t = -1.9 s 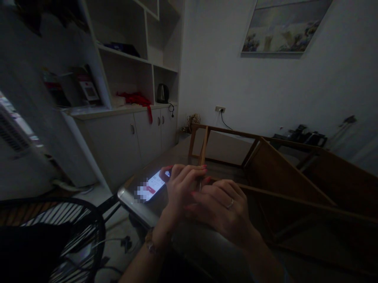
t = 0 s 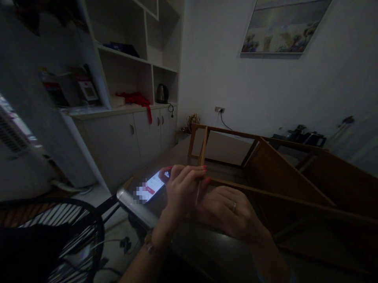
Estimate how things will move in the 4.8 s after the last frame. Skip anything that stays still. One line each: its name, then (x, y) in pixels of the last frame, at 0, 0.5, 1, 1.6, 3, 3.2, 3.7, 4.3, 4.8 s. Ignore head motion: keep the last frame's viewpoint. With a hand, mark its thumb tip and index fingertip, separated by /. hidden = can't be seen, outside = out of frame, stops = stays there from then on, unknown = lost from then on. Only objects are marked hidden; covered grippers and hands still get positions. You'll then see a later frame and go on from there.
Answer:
right hand: (201, 206)/(203, 214) (198, 206)/(206, 217) (186, 205)/(199, 206) (192, 200)/(197, 208) (200, 199)/(188, 187) (200, 199)/(189, 188) (207, 203)/(192, 195) (199, 205)/(193, 197) (199, 207)/(191, 195)

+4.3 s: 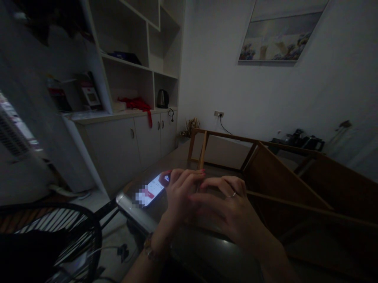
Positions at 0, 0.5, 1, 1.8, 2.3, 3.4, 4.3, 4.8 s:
right hand: (198, 208)/(192, 200) (198, 210)/(190, 199) (200, 207)/(192, 203) (191, 207)/(190, 202) (196, 201)/(196, 205) (191, 208)/(189, 207) (196, 210)/(192, 206) (191, 204)/(191, 207)

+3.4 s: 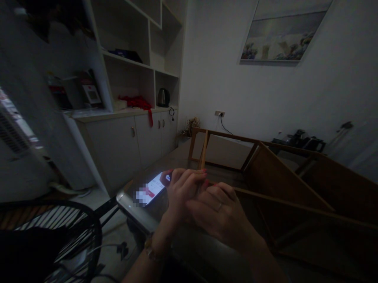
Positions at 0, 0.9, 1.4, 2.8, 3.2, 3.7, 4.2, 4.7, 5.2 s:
right hand: (193, 208)/(190, 207) (198, 211)/(194, 206) (192, 204)/(193, 207) (191, 204)/(196, 209) (197, 204)/(194, 203) (196, 208)/(193, 205) (196, 205)/(188, 203) (195, 207)/(183, 202) (201, 210)/(196, 205)

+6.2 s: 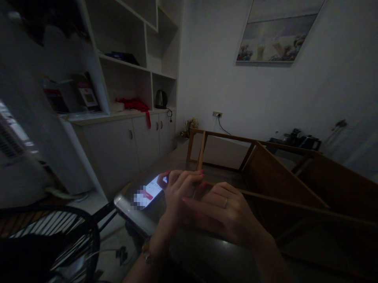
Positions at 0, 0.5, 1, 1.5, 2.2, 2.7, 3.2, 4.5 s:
right hand: (195, 214)/(185, 200) (189, 213)/(185, 204) (192, 209)/(185, 202) (194, 212)/(185, 205) (193, 216)/(185, 205) (189, 210)/(192, 213) (183, 211)/(193, 211) (190, 208)/(188, 202)

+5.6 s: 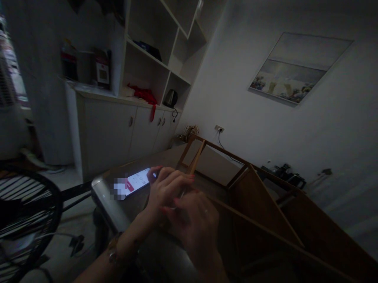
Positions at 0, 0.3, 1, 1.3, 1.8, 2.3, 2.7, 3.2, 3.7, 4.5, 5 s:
left hand: (190, 186)/(192, 184) (193, 186)/(192, 184) (191, 187)/(193, 186) (191, 187)/(191, 185) (191, 185)/(192, 184) (189, 185)/(192, 185) (189, 184)/(192, 184) (192, 186)/(192, 185) (191, 185)/(191, 184) (188, 185)/(191, 183) (187, 186)/(194, 174)
right hand: (166, 208)/(175, 208) (167, 206)/(172, 206) (179, 213)/(176, 205) (179, 210)/(174, 210) (172, 204)/(169, 204) (176, 208)/(169, 199) (178, 208)/(172, 197) (171, 211)/(165, 209) (174, 213)/(173, 214) (174, 208)/(174, 210) (180, 205)/(174, 200)

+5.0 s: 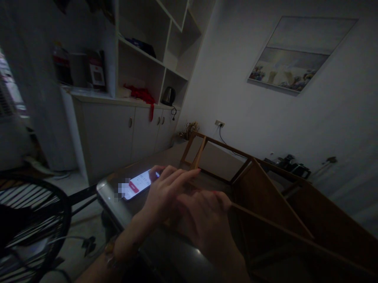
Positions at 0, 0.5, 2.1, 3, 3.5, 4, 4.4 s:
left hand: (191, 186)/(198, 172) (196, 183)/(199, 181) stops
right hand: (185, 206)/(178, 200) (186, 206)/(178, 199) (185, 216)/(173, 200) (181, 204)/(174, 202) unknown

